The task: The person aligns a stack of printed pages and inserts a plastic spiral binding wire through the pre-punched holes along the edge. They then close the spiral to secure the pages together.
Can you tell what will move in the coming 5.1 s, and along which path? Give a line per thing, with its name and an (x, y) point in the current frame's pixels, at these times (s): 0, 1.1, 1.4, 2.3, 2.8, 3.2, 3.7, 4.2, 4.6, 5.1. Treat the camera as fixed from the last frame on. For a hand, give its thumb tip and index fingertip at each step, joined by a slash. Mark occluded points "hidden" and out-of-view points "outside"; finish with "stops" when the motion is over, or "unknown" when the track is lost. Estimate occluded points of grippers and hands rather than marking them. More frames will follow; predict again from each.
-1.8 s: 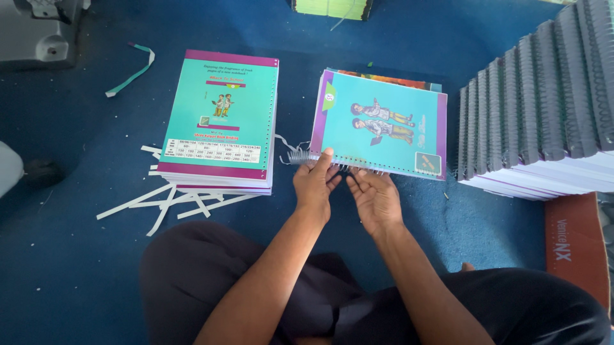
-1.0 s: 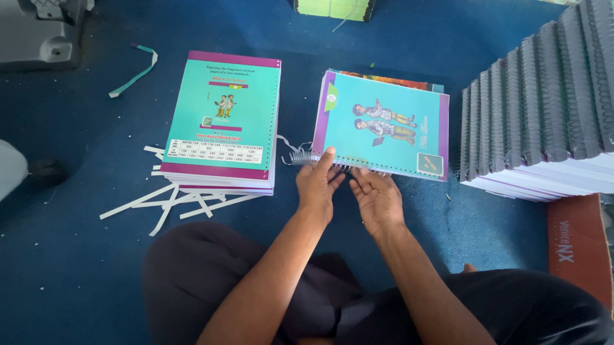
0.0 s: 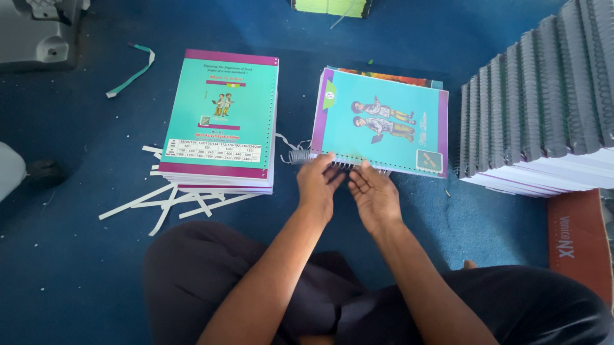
right hand: (367, 163)/(363, 163) (368, 160)/(364, 162) (362, 168)/(365, 158) (359, 165)/(358, 161) (366, 160)/(358, 166) (360, 166)/(360, 163) (372, 162)/(364, 165) (393, 161)/(379, 167) (393, 160)/(381, 168) (379, 165)/(376, 159)

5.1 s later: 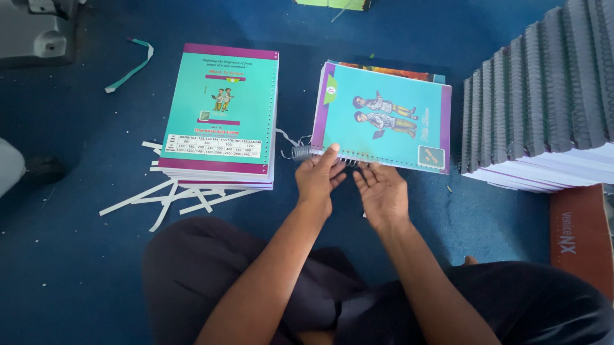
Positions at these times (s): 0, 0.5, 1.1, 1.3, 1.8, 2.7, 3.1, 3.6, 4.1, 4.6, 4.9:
left hand: (335, 148)/(332, 154) (333, 153)/(331, 149) (332, 151)/(333, 150) (337, 156)/(336, 151) (328, 148)/(332, 149) (327, 144)/(329, 149) (330, 149)/(332, 150) (333, 148)/(333, 155) (346, 158)/(344, 150) stops
right hand: (379, 161)/(375, 155) (379, 152)/(371, 161) (369, 160)/(365, 159) (372, 155)/(363, 162) (371, 157)/(364, 164) (402, 159)/(378, 165) (401, 159)/(383, 161) (378, 159)/(375, 154) (381, 153)/(373, 161) (372, 160)/(373, 155) (376, 154)/(370, 161)

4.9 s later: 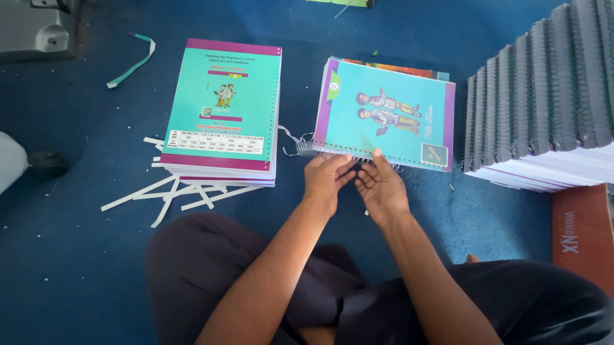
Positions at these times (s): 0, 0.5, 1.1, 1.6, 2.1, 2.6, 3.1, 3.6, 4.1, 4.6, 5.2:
left hand: (346, 155)/(345, 149) (338, 144)/(340, 147) (338, 142)/(339, 151) (337, 146)/(334, 152) (338, 143)/(336, 151) (337, 142)/(337, 149) (338, 149)/(337, 146) (343, 147)/(339, 148) (350, 148)/(344, 154) (333, 145)/(337, 146) (329, 146)/(334, 144)
right hand: (377, 152)/(372, 158) (381, 156)/(378, 155) (375, 160)/(377, 154) (382, 157)/(374, 160) (402, 156)/(384, 158) (402, 151)/(384, 161) (404, 147)/(383, 162) (392, 151)/(383, 154) (378, 158)/(370, 155) (381, 152)/(369, 162) (380, 150)/(366, 167)

